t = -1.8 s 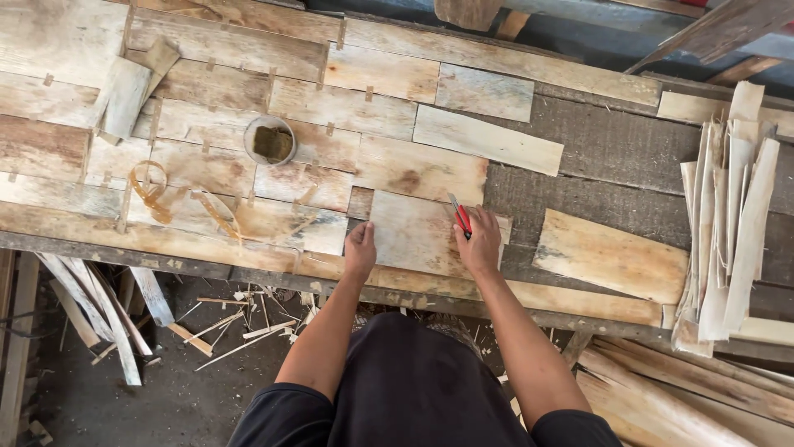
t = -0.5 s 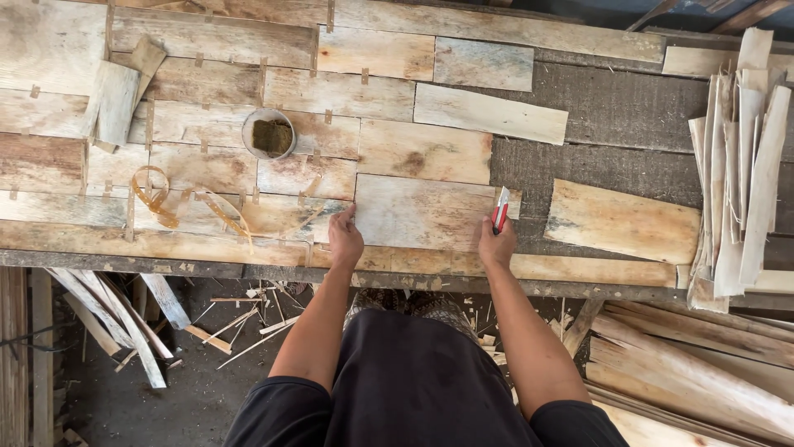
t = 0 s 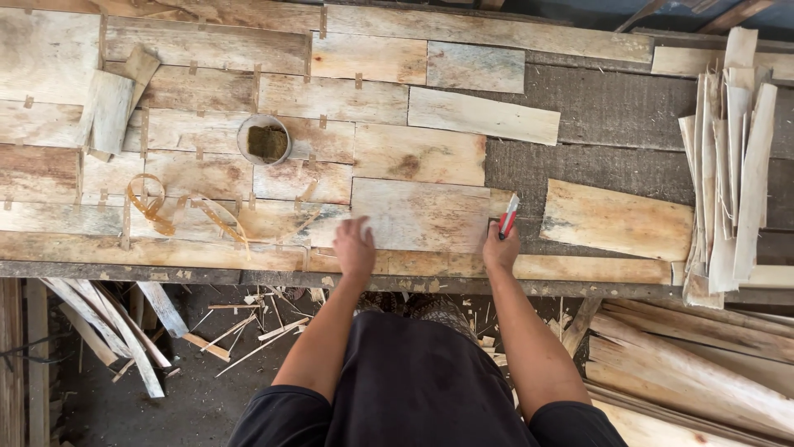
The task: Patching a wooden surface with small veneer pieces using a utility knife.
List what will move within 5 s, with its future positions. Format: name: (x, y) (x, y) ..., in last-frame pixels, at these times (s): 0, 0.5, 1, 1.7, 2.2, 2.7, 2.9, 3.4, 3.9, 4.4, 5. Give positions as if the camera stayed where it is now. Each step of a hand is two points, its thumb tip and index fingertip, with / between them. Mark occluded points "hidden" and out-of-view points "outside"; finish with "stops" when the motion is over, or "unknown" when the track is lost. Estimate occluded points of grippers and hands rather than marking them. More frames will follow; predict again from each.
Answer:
red utility knife: (507, 217) (521, 217) (491, 203) (550, 217) (564, 209) (497, 202) (506, 204) (512, 204) (494, 210) (491, 212) (494, 206)
narrow weathered veneer strip: (499, 202) (499, 202) (504, 204) (532, 207) (543, 205) (546, 207) (555, 209) (570, 215) (581, 218) stops
left hand: (367, 227)/(364, 218) (433, 247)/(425, 217) (420, 245)/(399, 216) (420, 245)/(401, 213) (424, 244)/(403, 212) (421, 246)/(402, 215) (419, 247)/(400, 215) (420, 247)/(399, 216) (416, 249)/(397, 218) stops
right hand: (494, 220)/(501, 219) (508, 225)/(520, 224) (495, 221)/(500, 199) (555, 231)/(560, 215) (558, 218)/(565, 211) (503, 215)/(503, 184) (511, 216)/(512, 186) (509, 215)/(520, 193) (484, 222)/(495, 209) (483, 225)/(494, 214) (487, 219)/(497, 199)

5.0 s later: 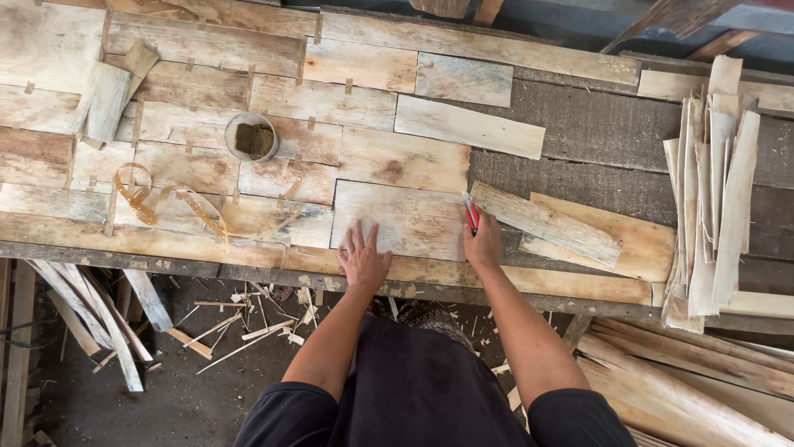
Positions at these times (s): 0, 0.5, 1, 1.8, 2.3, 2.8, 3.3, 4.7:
red utility knife: (471, 214) (454, 205) (472, 211) (467, 220) (466, 225) (464, 226) (456, 229) (338, 242)
left hand: (389, 254)/(374, 223) (390, 254)/(375, 224) (389, 254)/(374, 224) (391, 253)/(374, 223) (390, 253)/(374, 223) (392, 254)/(375, 224) (362, 250)/(346, 228) (323, 248)/(330, 220)
right hand: (465, 226)/(476, 206) (457, 220)/(464, 187) (466, 223)/(477, 204) (460, 232)/(470, 219) (460, 235)/(471, 218) (459, 238)/(473, 214) (445, 241)/(457, 224) (333, 256)/(349, 230)

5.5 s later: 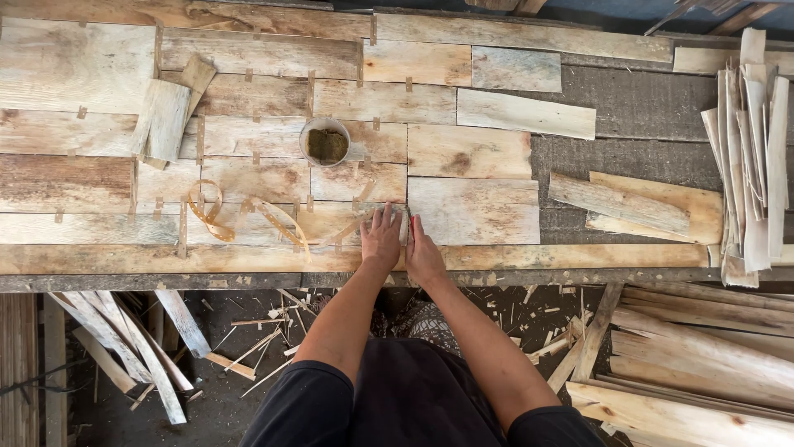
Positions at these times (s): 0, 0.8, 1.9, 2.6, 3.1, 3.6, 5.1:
red utility knife: (411, 227) (410, 229) (410, 231) (412, 244) (413, 256) (415, 233) (411, 226)
right hand: (410, 241)/(421, 213) (404, 244)/(417, 214) (407, 249)/(418, 219) (407, 263)/(419, 233) (408, 276)/(420, 244) (414, 249)/(423, 221) (407, 241)/(420, 213)

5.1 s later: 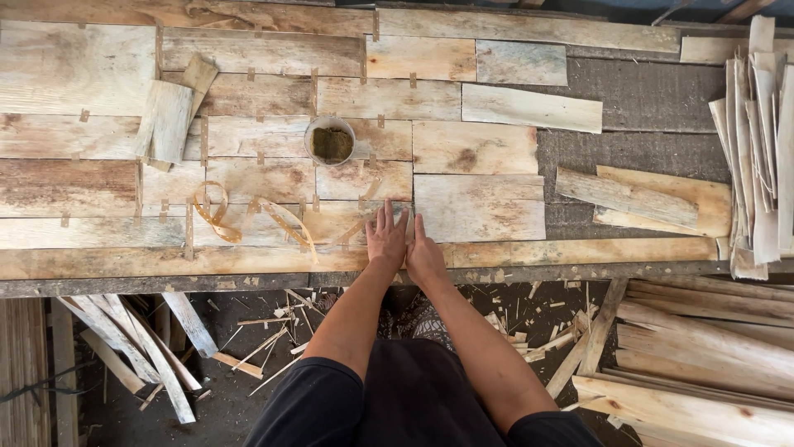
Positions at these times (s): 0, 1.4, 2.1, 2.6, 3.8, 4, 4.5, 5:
red utility knife: (414, 226) (421, 245) (415, 225) (413, 226) (416, 224) (416, 224) (414, 224) (418, 232)
right hand: (411, 241)/(423, 213) (420, 263)/(426, 235) (415, 239)/(424, 211) (410, 242)/(421, 213) (416, 239)/(425, 213) (415, 239)/(425, 212) (412, 240)/(422, 211) (419, 251)/(426, 224)

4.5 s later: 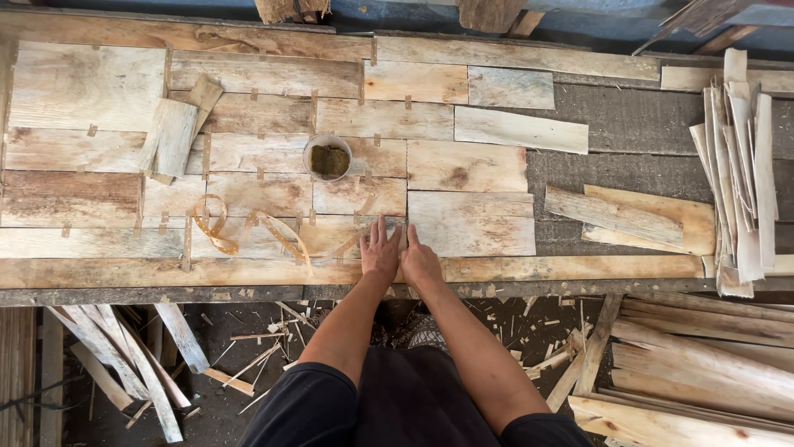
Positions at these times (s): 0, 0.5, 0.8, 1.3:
red utility knife: (408, 235) (411, 243) (416, 243) (443, 238)
right hand: (406, 250)/(416, 223) (412, 261)/(420, 235) (419, 259)/(424, 232) (441, 253)/(451, 228)

